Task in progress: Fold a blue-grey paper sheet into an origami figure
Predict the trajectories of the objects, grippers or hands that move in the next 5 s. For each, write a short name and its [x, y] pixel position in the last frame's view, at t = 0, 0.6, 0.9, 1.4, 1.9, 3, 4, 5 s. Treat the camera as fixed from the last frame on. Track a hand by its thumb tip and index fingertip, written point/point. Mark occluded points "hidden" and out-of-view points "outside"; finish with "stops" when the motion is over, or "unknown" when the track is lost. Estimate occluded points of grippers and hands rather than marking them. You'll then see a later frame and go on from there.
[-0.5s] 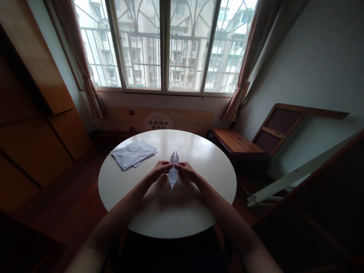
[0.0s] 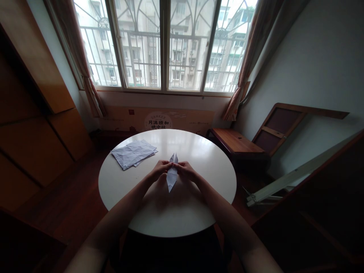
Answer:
left hand: [175, 163]/[175, 168] [177, 169]/[176, 171] [177, 171]/[174, 174] [177, 170]/[175, 173] [177, 171]/[174, 175] [177, 170]/[175, 174] [179, 171]/[176, 175] [176, 169]/[176, 171]
right hand: [174, 165]/[175, 171] [176, 163]/[176, 166] [179, 159]/[179, 163] [175, 164]/[175, 167] [181, 156]/[181, 160] [183, 155]/[184, 159] [178, 161]/[177, 165] [177, 163]/[179, 168]

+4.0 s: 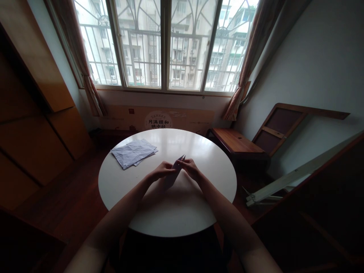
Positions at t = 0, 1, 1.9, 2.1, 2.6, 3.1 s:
folded blue-grey origami paper: [173, 174] [171, 173] [171, 176] [171, 177] [171, 172] [177, 166]
left hand: [179, 171]/[176, 175] [176, 168]/[176, 171] [177, 171]/[177, 174] [177, 172]/[176, 175] [176, 166]/[177, 169] [175, 163]/[176, 159]

